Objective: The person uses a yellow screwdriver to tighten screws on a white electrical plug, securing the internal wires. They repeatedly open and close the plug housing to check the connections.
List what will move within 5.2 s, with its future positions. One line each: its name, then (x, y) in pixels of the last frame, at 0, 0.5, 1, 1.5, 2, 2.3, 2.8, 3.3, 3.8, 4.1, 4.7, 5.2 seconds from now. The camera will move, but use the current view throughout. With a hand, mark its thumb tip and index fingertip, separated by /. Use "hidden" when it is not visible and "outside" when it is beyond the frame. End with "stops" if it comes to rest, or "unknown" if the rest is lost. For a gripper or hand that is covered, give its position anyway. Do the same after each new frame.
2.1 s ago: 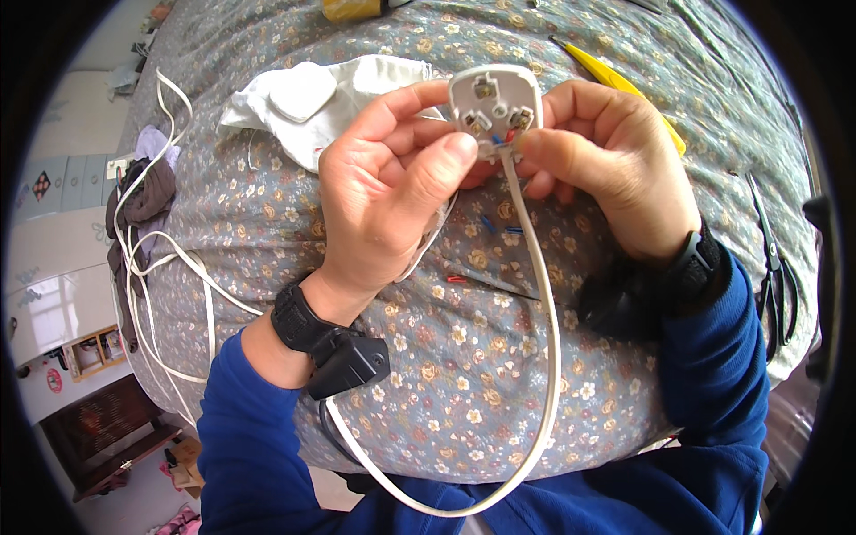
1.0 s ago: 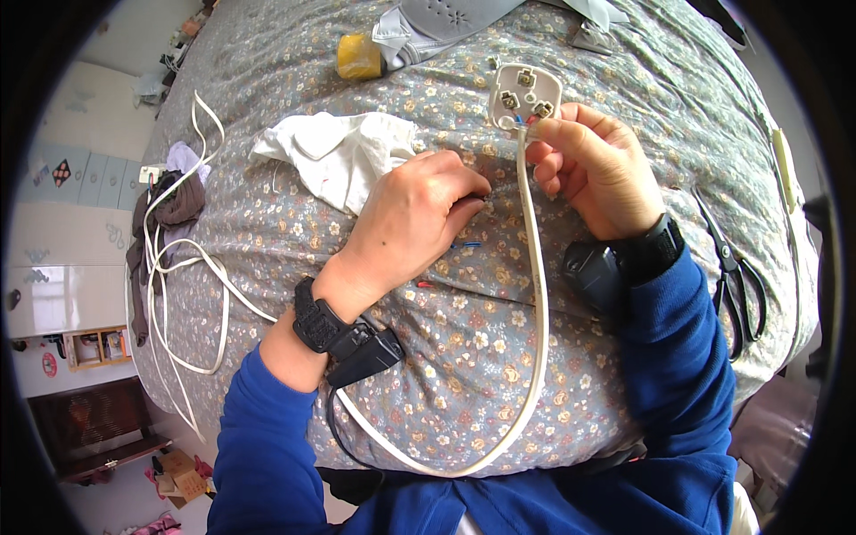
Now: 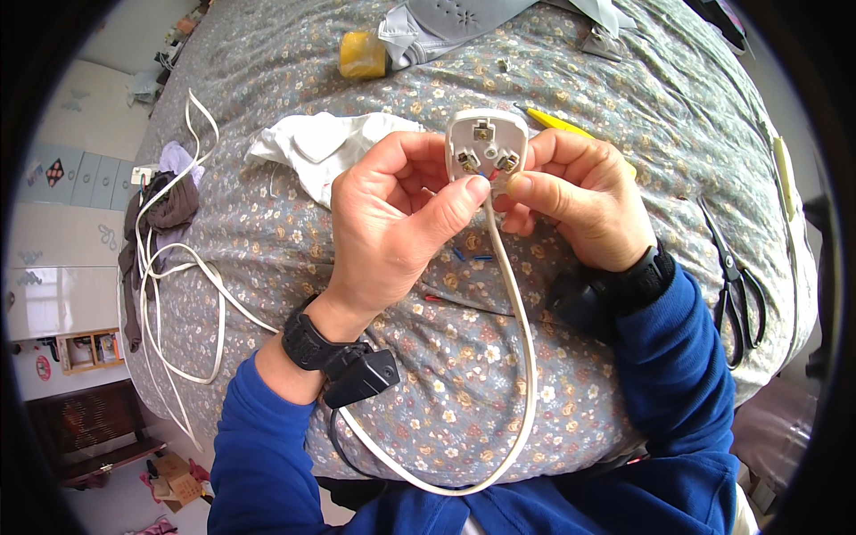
white plug body with cord: (487, 147) (469, 153) (466, 159) (483, 175) (494, 170) (502, 159) (506, 135) (492, 135) (473, 158) (465, 160) (481, 182) (476, 155)
white plug cover: (316, 136) (316, 136) (316, 136) (316, 136) (316, 136) (316, 136) (320, 137) (304, 126) (400, 140) (419, 139) (472, 156) (508, 140)
left hand: (479, 189)/(463, 153) (473, 187)/(453, 156) (478, 191)/(453, 158) (483, 206)/(453, 172) (492, 208)/(465, 182) (497, 217)/(476, 160) (340, 137)/(324, 113) (318, 148)/(307, 91) (403, 206)/(338, 37) (416, 183)/(425, 88) (492, 228)/(427, 101) (495, 236)/(471, 107)
right hand: (515, 181)/(503, 175) (510, 183)/(491, 172) (499, 204)/(494, 174) (499, 211)/(507, 178) (507, 206)/(506, 177) (512, 193)/(516, 172) (515, 169)/(511, 162) (503, 166)/(501, 169) (482, 184)/(488, 191) (480, 185)/(484, 194) (485, 184)/(486, 182) (534, 171)/(499, 158)

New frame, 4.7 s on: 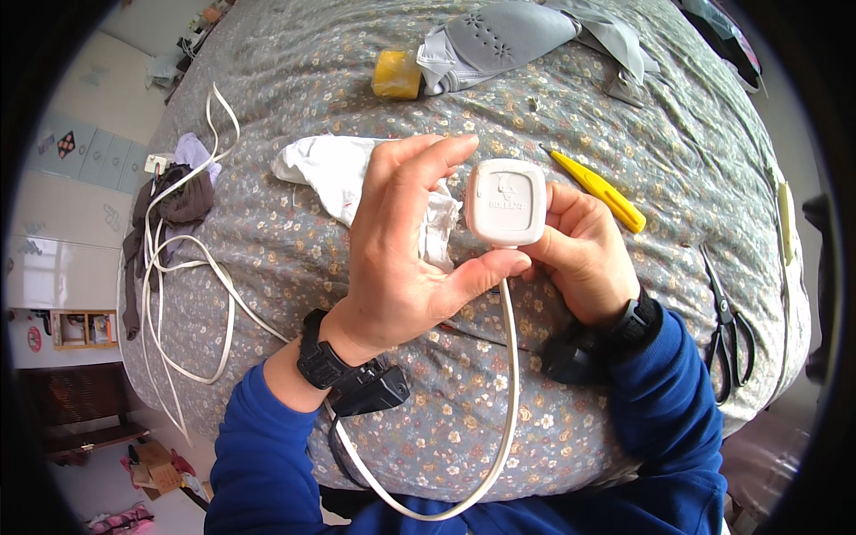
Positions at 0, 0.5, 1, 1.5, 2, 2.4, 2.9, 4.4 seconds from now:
white plug body with cord: (506, 221) (505, 195) (499, 197) (497, 193) (502, 186) (490, 194) (494, 194) (501, 215)
white plug cover: (507, 202) (541, 188) (522, 189) (518, 186) (528, 181) (523, 193) (540, 220) (516, 221)
left hand: (514, 267)/(471, 143) (516, 275)/(505, 149) (507, 243)/(508, 157) (506, 242)/(505, 156) (513, 234)/(506, 213) (506, 222)/(507, 225) (498, 226)/(494, 232) (505, 251)/(483, 237)
right hand: (511, 224)/(509, 220) (557, 218)/(525, 199) (555, 213)/(533, 203) (559, 202)/(534, 198) (557, 199)/(528, 191) (523, 226)/(507, 215) (531, 250)/(549, 182) (524, 257)/(532, 178)

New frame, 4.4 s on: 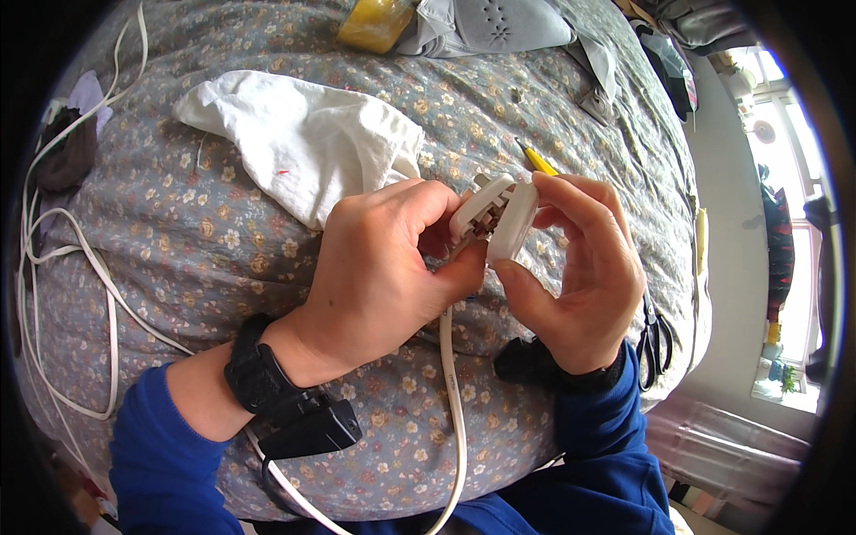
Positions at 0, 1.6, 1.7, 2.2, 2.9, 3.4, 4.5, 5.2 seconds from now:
white plug body with cord: (481, 210) (495, 221) (497, 222) (541, 262) (519, 231) (524, 226) (528, 229) (528, 232)
white plug cover: (512, 223) (518, 240) (520, 243) (547, 288) (540, 240) (554, 245) (557, 252) (546, 252)
left hand: (480, 251)/(456, 232) (495, 285)/(475, 258) (496, 287)/(476, 259) (522, 308)/(495, 276) (509, 281)/(494, 265) (508, 265)/(500, 258) (501, 267)/(500, 249) (505, 270)/(508, 248)
right hand: (502, 261)/(537, 179) (538, 227)/(529, 189) (541, 231)/(527, 190) (570, 341)/(567, 206) (503, 290)/(547, 175) (525, 280)/(554, 182) (550, 283)/(567, 196) (539, 280)/(562, 197)

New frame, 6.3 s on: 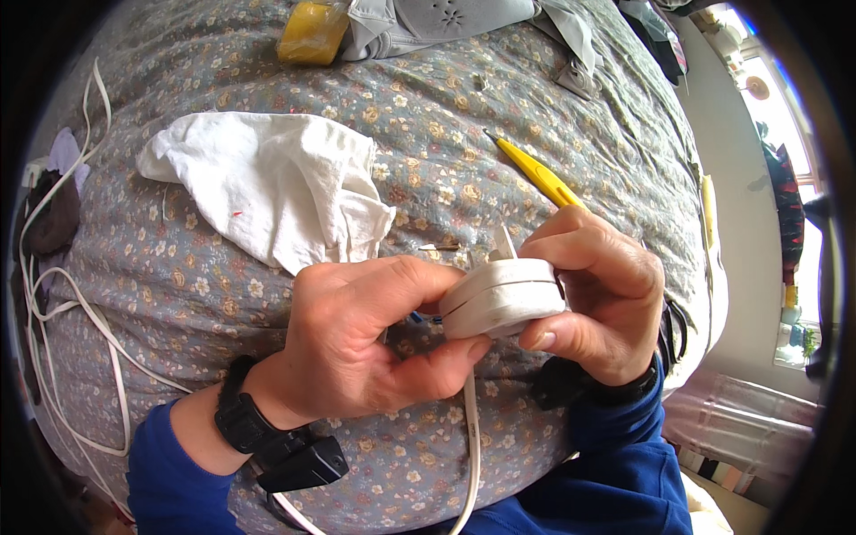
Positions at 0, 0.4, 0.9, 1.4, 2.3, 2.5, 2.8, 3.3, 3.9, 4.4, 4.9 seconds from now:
white plug body with cord: (498, 276) (495, 269) (497, 244) (504, 288) (451, 272) (452, 278) (453, 280) (454, 290) (454, 302) (454, 301) (467, 339)
white plug cover: (504, 309) (501, 303) (500, 281) (505, 285) hidden hidden hidden hidden hidden hidden (473, 313)
left hand: (471, 339)/(467, 299) (473, 336)/(457, 302) (486, 323)/(462, 271) (430, 272)/(504, 273) (427, 283)/(432, 250) (434, 296)/(435, 257) (434, 306)/(433, 258) (431, 306)/(438, 273) (431, 322)/(439, 276) (434, 320)/(437, 277) (430, 325)/(454, 293)
right hand: (506, 358)/(520, 267) (503, 353)/(522, 274) (515, 301)/(516, 255) (531, 239)/(506, 270) (495, 288)/(456, 249) (494, 278)/(458, 258) (490, 276)/(459, 268) (492, 295)/(463, 279) (494, 314)/(464, 284) (495, 313)/(465, 285) (502, 316)/(528, 306)

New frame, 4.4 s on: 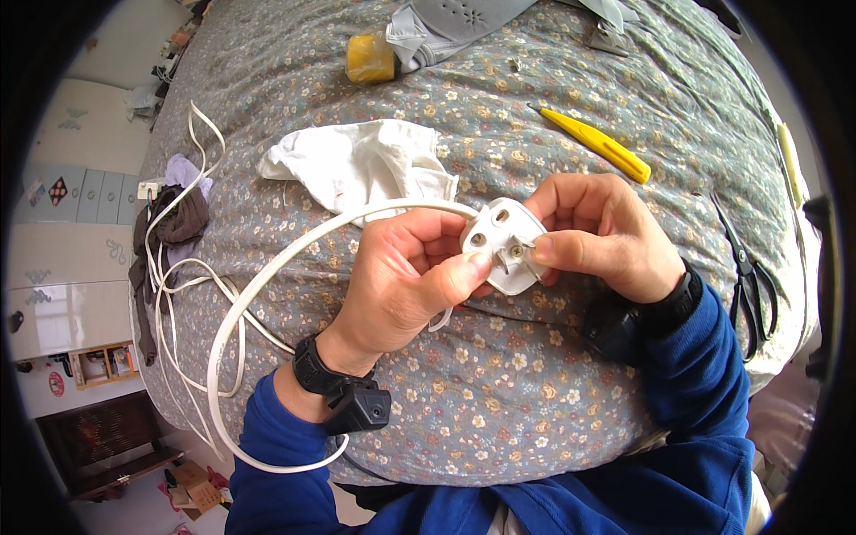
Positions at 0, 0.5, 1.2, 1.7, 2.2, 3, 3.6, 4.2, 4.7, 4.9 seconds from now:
white plug body with cord: (506, 246) (503, 268) (505, 247) (509, 245) (508, 246) (513, 248) (511, 248) (602, 147) (558, 187) (558, 192)
left hand: (484, 260)/(495, 229) (482, 264)/(472, 221) (493, 285)/(471, 224) (489, 286)/(481, 220) (470, 253)/(484, 222) (461, 252)/(482, 227) (461, 256)/(487, 226) (462, 211)/(467, 198) (482, 218)/(495, 212) (483, 225)/(500, 219)
right hand: (536, 252)/(520, 235) (546, 256)/(538, 229) (537, 265)/(515, 221) (537, 265)/(526, 229) (528, 263)/(526, 231) (529, 248)/(522, 236) (535, 261)/(530, 231) (631, 157)/(612, 144) (581, 192)/(570, 178) (581, 194)/(574, 186)

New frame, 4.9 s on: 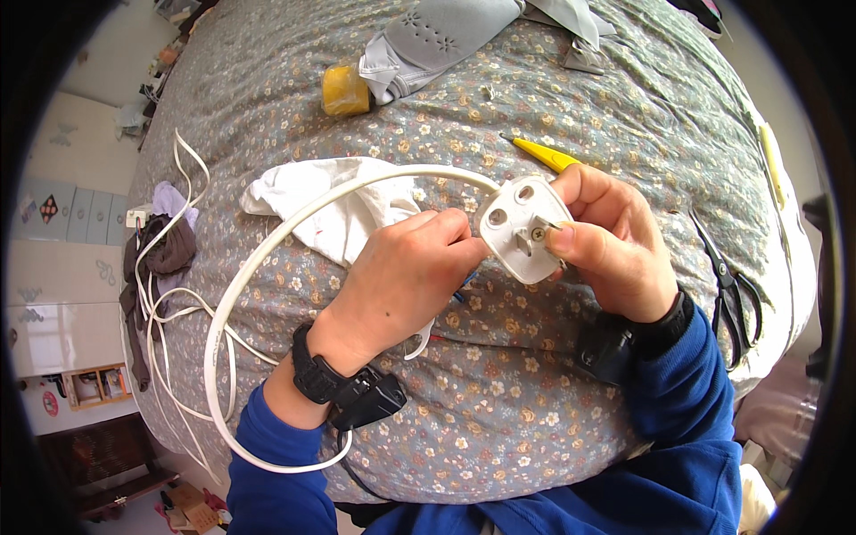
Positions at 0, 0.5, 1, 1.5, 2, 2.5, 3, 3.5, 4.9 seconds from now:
white plug body with cord: (527, 229) (517, 241) (517, 244) (510, 242) (505, 246) stops
small metal screw: hidden hidden hidden (428, 267) (444, 251) (465, 242) stops
left hand: (459, 257)/(474, 251) (459, 265)/(465, 260) (458, 252)/(455, 244) (434, 271)/(425, 258) (449, 266)/(442, 240) (457, 261)/(448, 248) (465, 256)/(449, 241) (465, 255)/(451, 240) (461, 263)/(454, 246)
right hand: (549, 231)/(544, 220) (538, 245)/(532, 227) (538, 245)/(528, 229) (529, 248)/(528, 231) (524, 251)/(525, 238) (521, 259)/(524, 243) (523, 256)/(525, 241) (521, 257)/(525, 245) (519, 263)/(521, 246)

